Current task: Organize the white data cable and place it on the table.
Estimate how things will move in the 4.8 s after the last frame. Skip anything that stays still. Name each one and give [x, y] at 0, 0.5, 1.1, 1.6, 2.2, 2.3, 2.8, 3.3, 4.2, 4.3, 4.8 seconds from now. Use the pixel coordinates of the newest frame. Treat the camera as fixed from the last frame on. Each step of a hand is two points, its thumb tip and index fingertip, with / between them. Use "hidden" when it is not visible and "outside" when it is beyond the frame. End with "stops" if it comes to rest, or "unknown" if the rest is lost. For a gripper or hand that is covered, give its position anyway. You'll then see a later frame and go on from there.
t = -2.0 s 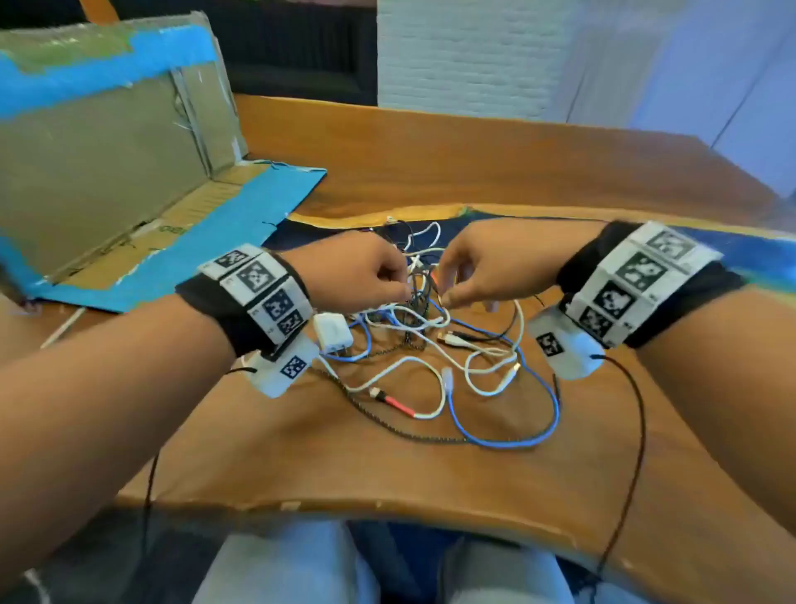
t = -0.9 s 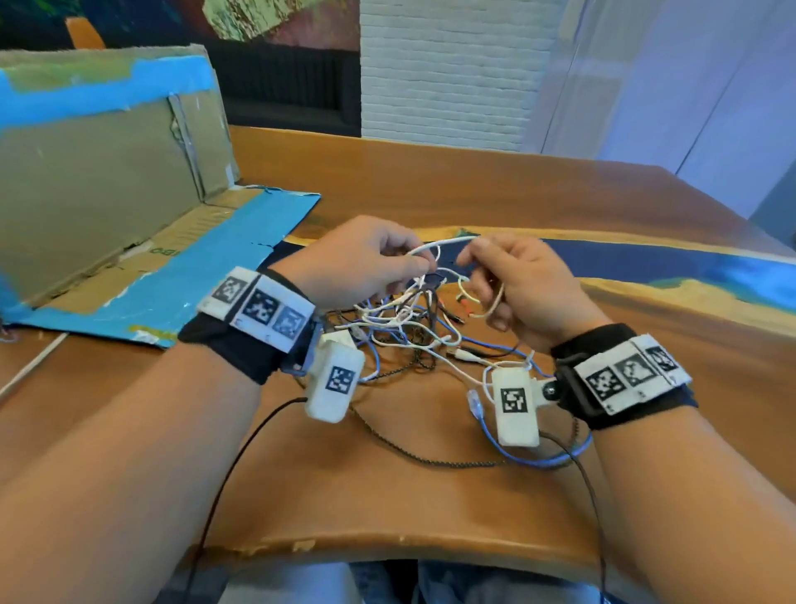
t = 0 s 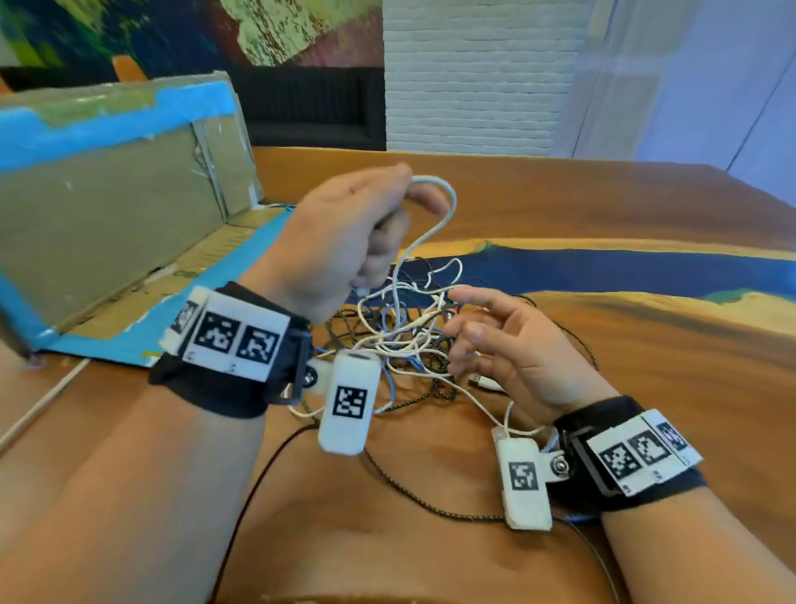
white data cable with red-banded plug: [438, 224] [677, 250] [513, 268] [728, 53] [694, 111] [688, 109] [568, 294] [567, 201] [438, 291] [437, 296] [484, 293]
left hand: [405, 177]/[442, 217] [639, 202]/[615, 226] [439, 297]/[424, 333] [630, 40]/[614, 106] [620, 106]/[622, 147] [606, 134]/[607, 157] [518, 316]/[526, 279] [527, 214]/[524, 235] [374, 214]/[397, 219] [374, 234]/[387, 245] [452, 262]/[456, 268]
right hand: [466, 326]/[451, 294] [437, 332]/[433, 350] [551, 260]/[522, 243] [465, 314]/[460, 275] [479, 308]/[471, 291] [494, 293]/[479, 291] [580, 252]/[567, 260] [501, 291]/[475, 261] [672, 255]/[654, 253] [660, 261]/[660, 253] [551, 251]/[527, 241]

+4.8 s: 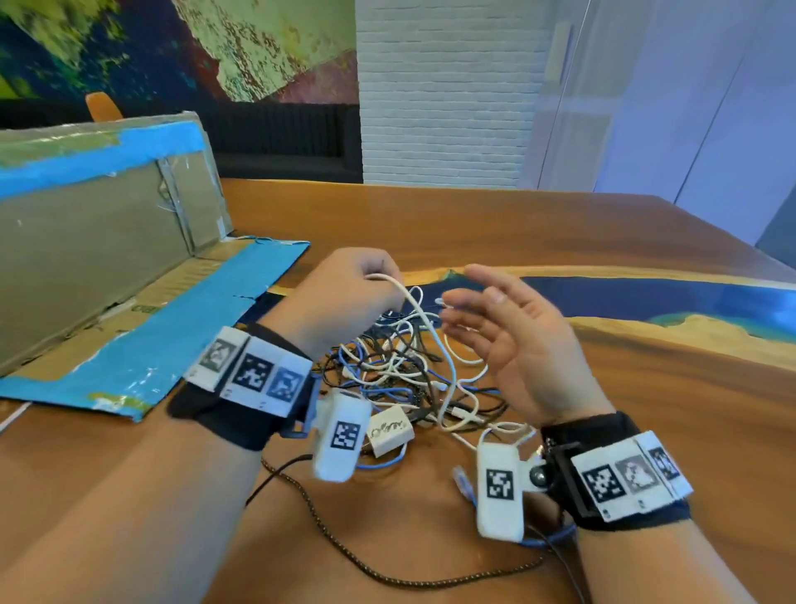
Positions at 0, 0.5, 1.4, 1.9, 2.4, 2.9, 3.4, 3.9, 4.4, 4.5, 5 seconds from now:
white data cable with red-banded plug: [429, 326] [424, 312] [383, 356] [426, 336] [389, 354] [429, 362] [407, 344] [423, 372] [413, 362] [417, 393] [429, 411]
left hand: [398, 297]/[401, 303] [396, 323]/[384, 350] [377, 300]/[408, 298] [407, 331]/[448, 354] [384, 312]/[403, 288] [411, 333]/[439, 371] [410, 326]/[427, 300] [414, 331]/[433, 384] [417, 340]/[442, 338] [430, 360]/[447, 394] [434, 360]/[441, 430]
right hand: [485, 287]/[469, 276] [460, 319]/[450, 317] [388, 390]/[387, 407] [466, 343]/[448, 337] [403, 416]/[386, 424] [461, 345]/[450, 343] [417, 401]/[413, 413] [468, 347]/[461, 344] [429, 395]/[424, 400] [440, 382]/[431, 382] [446, 370]/[432, 366]

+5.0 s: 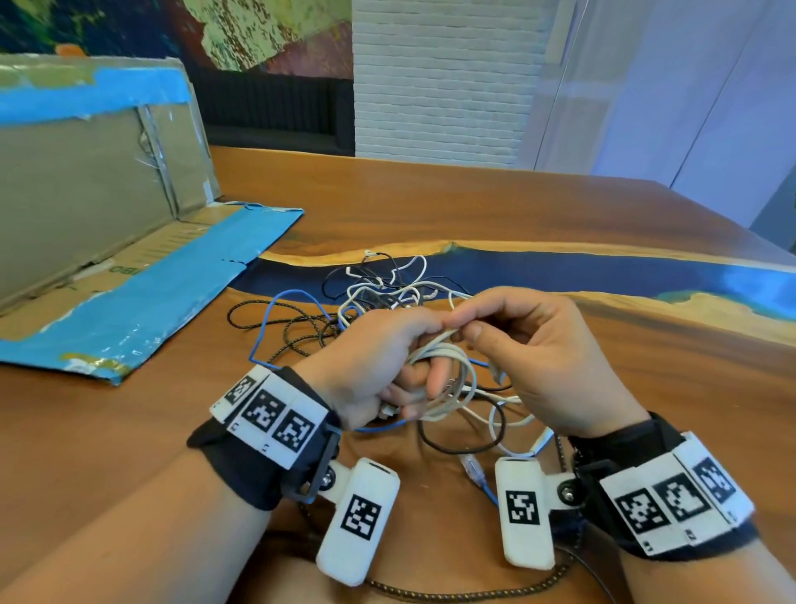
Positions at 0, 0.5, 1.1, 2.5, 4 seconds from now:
white data cable with red-banded plug: [445, 371] [442, 337] [441, 347] [439, 321] [434, 318]
left hand: [452, 317]/[457, 393] [426, 293]/[407, 339] [437, 301]/[422, 354] [421, 279]/[431, 289] [419, 276]/[447, 292]
right hand: [465, 328]/[452, 321] [450, 324]/[438, 319] [459, 312]/[451, 310] [483, 288]/[461, 292] [463, 310]/[454, 293]

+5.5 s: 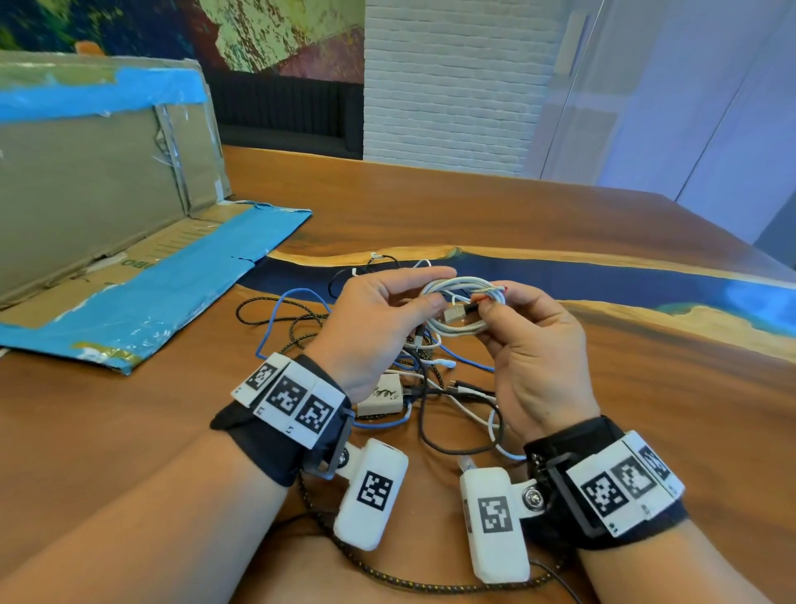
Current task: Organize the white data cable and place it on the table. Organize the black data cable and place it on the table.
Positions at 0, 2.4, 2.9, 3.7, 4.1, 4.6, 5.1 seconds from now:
white data cable with red-banded plug: [461, 305] outside stops
black data cable with white charger: [417, 399] [417, 399] [390, 393] [406, 314] [443, 331] [499, 311] [433, 321]
left hand: [439, 299]/[455, 272] [404, 290]/[427, 293] [386, 265]/[410, 270] [422, 301]/[413, 301] [427, 320]/[440, 287] [320, 224]/[349, 237] [450, 313]/[477, 343]
right hand: [485, 303]/[484, 290] [746, 334]/[749, 330] [401, 407]/[430, 385] [416, 307]/[415, 286] [504, 288]/[483, 260] [552, 280]/[542, 244] [443, 327]/[431, 302]

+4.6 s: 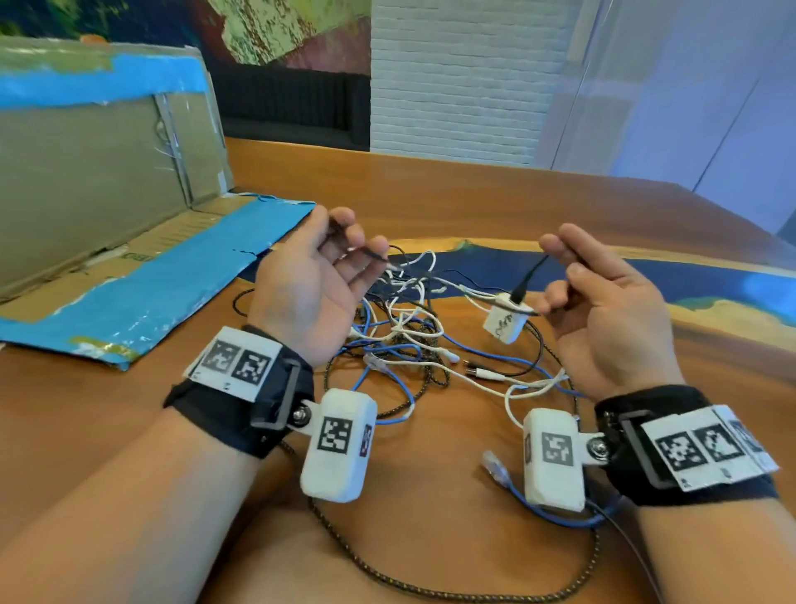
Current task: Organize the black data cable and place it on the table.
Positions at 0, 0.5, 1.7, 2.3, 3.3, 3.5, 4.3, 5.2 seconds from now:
black data cable with white charger: [510, 305] [439, 316] [511, 292] [438, 260] [457, 293] [476, 270] [514, 286] [465, 355]
left hand: [320, 214]/[350, 227] [457, 308]/[486, 340] [380, 246]/[377, 265] [370, 230]/[399, 238] [410, 252]/[399, 309] [338, 217]/[347, 270] [401, 216]/[440, 236] [457, 305]/[477, 326]
right hand: [567, 272]/[557, 234] [450, 322]/[438, 296] [583, 241]/[564, 251] [507, 283]/[497, 265] [492, 302]/[511, 304] [531, 280]/[542, 293] [609, 243]/[605, 201] [517, 277]/[494, 283]

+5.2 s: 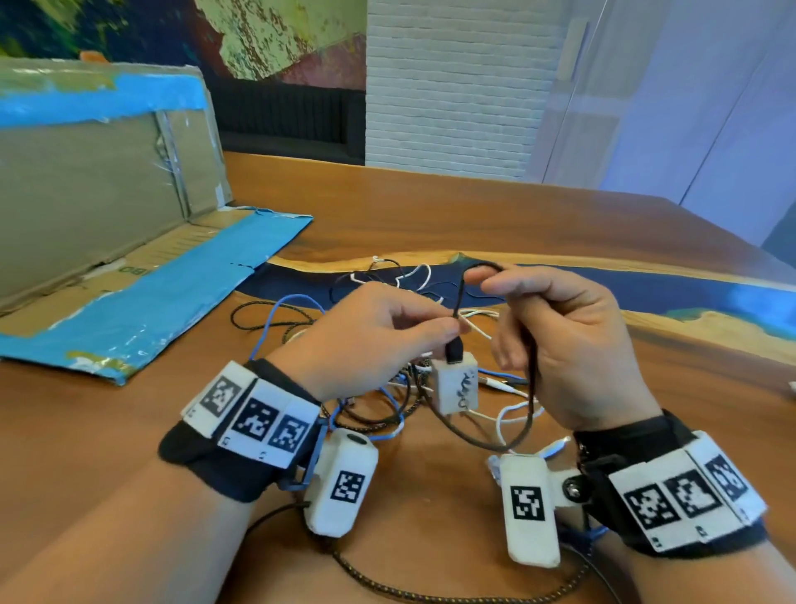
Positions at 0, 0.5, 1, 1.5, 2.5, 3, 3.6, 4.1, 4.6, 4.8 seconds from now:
black data cable with white charger: [460, 367] [452, 343] [395, 334] [405, 324] [418, 326] [421, 345] [413, 353] [406, 327] [417, 341] [434, 344]
left hand: [452, 319]/[472, 340] [435, 304]/[433, 314] [420, 283]/[432, 332] [383, 248]/[414, 236] [421, 293]/[448, 276] [441, 303]/[465, 348] [432, 306]/[452, 327] [396, 254]/[442, 253] [429, 305]/[457, 331] [446, 308]/[445, 353]
right hand: [510, 292]/[488, 298] [506, 290]/[486, 299] [524, 283]/[507, 278] [440, 344]/[439, 380] [490, 294]/[466, 253] [516, 277]/[509, 272] [447, 339]/[440, 356] [479, 311]/[462, 297] [460, 337]/[445, 324] [508, 292]/[496, 285]

